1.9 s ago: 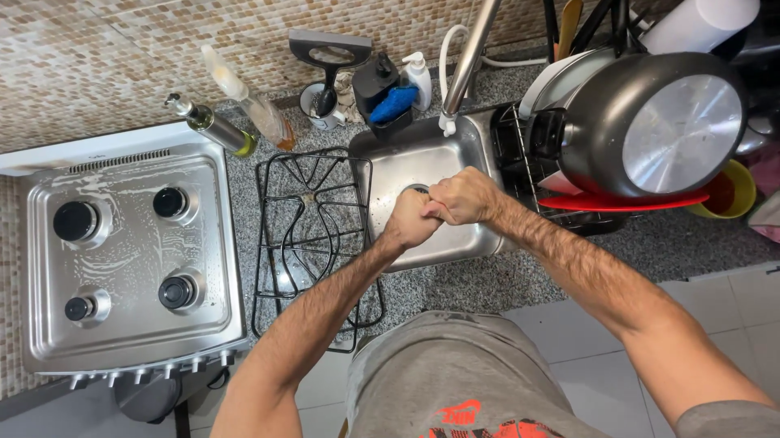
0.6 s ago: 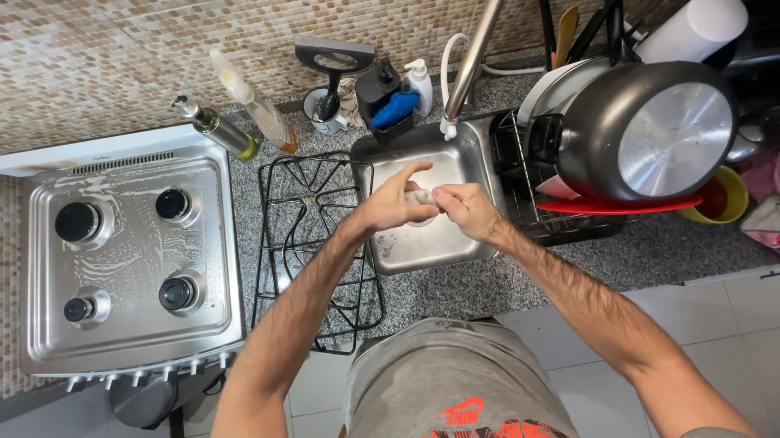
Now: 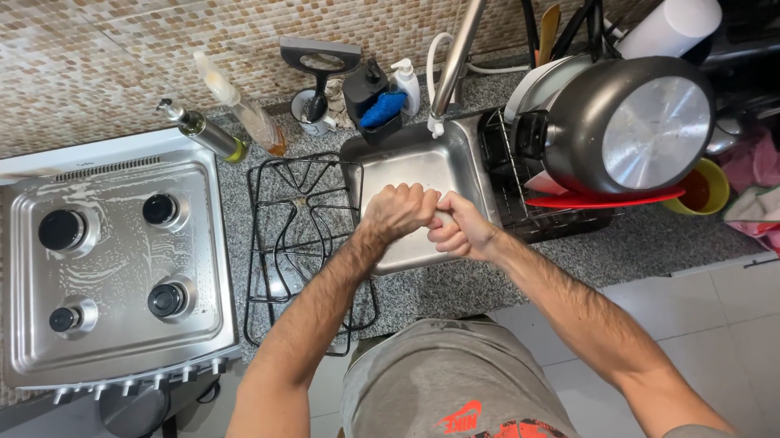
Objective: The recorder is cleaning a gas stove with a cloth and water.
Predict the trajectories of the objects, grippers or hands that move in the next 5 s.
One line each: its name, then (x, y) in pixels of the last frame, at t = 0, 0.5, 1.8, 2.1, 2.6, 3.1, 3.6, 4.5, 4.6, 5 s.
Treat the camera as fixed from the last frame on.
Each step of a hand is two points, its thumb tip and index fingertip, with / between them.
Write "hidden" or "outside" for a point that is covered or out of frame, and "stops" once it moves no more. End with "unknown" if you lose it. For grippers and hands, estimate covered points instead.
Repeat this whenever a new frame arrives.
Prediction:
white cleaning cloth: (441, 219) hidden (415, 215) (413, 213) (411, 209) (433, 221) (434, 221) (348, 208) (327, 211) (221, 259)
left hand: (419, 197)/(419, 207) (428, 215)/(418, 222) (410, 225)/(406, 195) (401, 203)/(391, 187) (404, 202)/(399, 191) (431, 212)/(429, 211) (423, 198)/(406, 207) (287, 170)/(296, 203) (237, 170)/(261, 200) (98, 226)/(150, 243)
right hand: (439, 200)/(443, 219) (421, 207)/(438, 208) (431, 213)/(442, 219) (429, 216)/(428, 211) (424, 216)/(425, 208) (442, 203)/(450, 198) (454, 200)/(460, 200) (387, 201)/(390, 201) (391, 205)/(394, 210) (311, 252)/(321, 246)

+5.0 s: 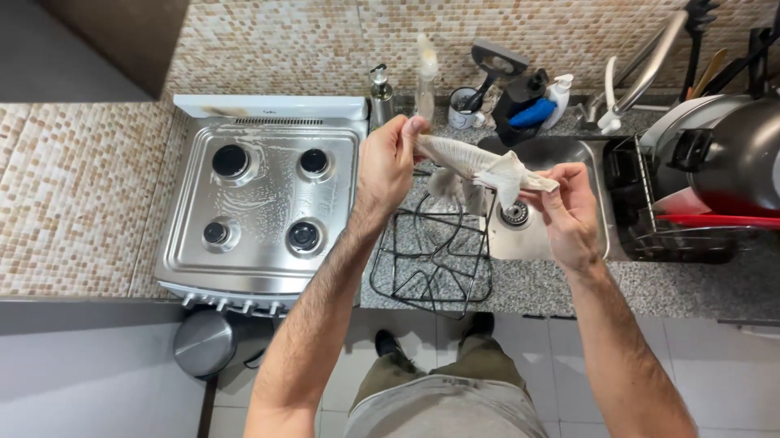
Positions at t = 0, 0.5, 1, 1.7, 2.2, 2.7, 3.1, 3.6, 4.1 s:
white cleaning cloth: (479, 169) (339, 174) (239, 224) (14, 223) (112, 250) (147, 260) (151, 252) (118, 262) (134, 281)
left hand: (425, 116)/(428, 146) (302, 118)/(327, 154) (139, 166)/(179, 201) outside (54, 241)/(87, 234) (113, 244)/(122, 243) (49, 234)/(58, 226) (10, 240)/(29, 236) (54, 249)/(92, 262)
right hand: (552, 178)/(553, 179) (387, 180)/(398, 161) (299, 212)/(292, 198) (138, 200)/(147, 163) (118, 248)/(121, 239) (177, 247)/(178, 229) (235, 232)/(236, 222) (215, 223)/(213, 213) (178, 254)/(185, 277)

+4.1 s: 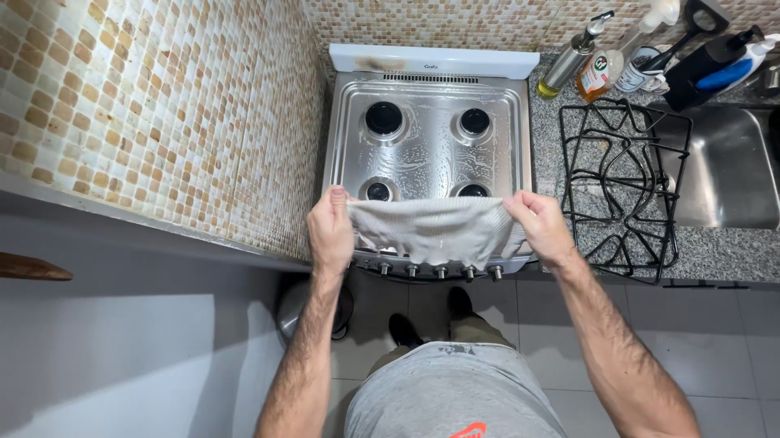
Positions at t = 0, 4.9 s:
white cleaning cloth: (430, 229) (498, 133)
left hand: (340, 189)/(353, 208) (436, 303)/(435, 292)
right hand: (495, 201)/(504, 225) (500, 149)/(495, 136)

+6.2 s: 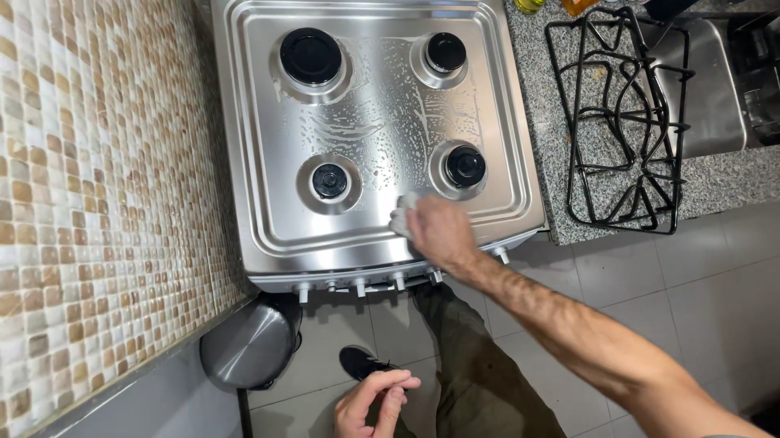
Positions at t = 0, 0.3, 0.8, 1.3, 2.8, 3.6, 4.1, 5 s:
white cleaning cloth: (407, 215) (367, 253) (480, 95) (430, 178) (328, 60) (167, 39) (213, 94) (376, 85)
left hand: (397, 393)/(404, 379) (352, 404)/(356, 389) (333, 387)/(333, 370) (397, 251)/(374, 221) (399, 278)/(395, 249) (358, 323)/(353, 299) (365, 322)/(362, 297) (381, 320)/(378, 296)
right hand: (412, 208)/(421, 222) (369, 229)/(350, 230) (461, 75)/(441, 74) (423, 138)/(406, 143) (335, 66)/(344, 71) (197, 34)/(164, 17) (233, 109)/(215, 101) (400, 65)/(377, 81)

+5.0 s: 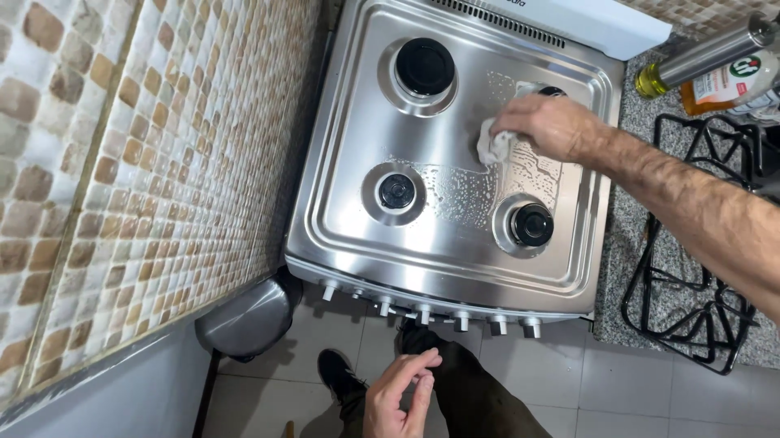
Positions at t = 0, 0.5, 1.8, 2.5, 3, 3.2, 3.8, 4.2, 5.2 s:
white cleaning cloth: (496, 139) (504, 57) (428, 173) (411, 230) (477, 185) (502, 187) (550, 171) (511, 160) (551, 91)
right hand: (528, 130)/(499, 136) (534, 69)/(519, 50) (439, 182)/(424, 176) (423, 224)/(408, 238) (494, 219)/(495, 223) (519, 192)/(511, 202) (565, 179)/(548, 181) (529, 159)/(509, 159) (573, 96)/(549, 86)

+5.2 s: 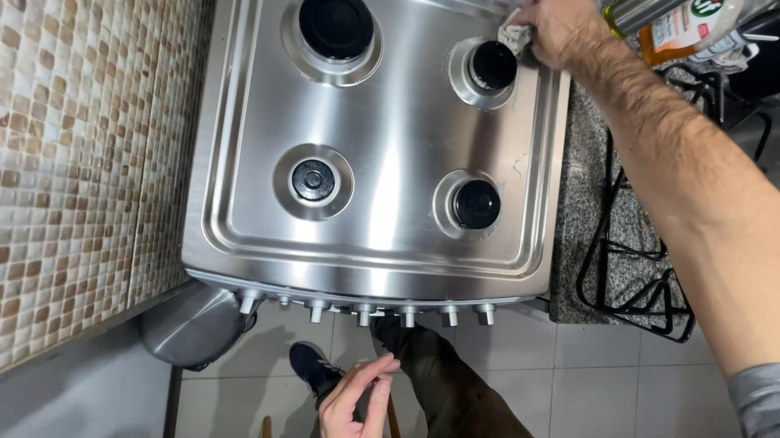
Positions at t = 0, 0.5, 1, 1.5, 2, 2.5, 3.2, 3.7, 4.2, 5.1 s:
white cleaning cloth: (516, 33) (538, 94) (524, 199) (503, 281) (375, 294) outside outside outside outside outside
left hand: (388, 386)/(389, 360) (397, 397)/(401, 369) outside/(401, 432) outside outside outside outside outside outside outside
right hand: (542, 37)/(514, 27) (557, 92)/(542, 93) (549, 207)/(517, 197) (534, 296)/(511, 273) (395, 307)/(396, 290) outside outside outside outside outside

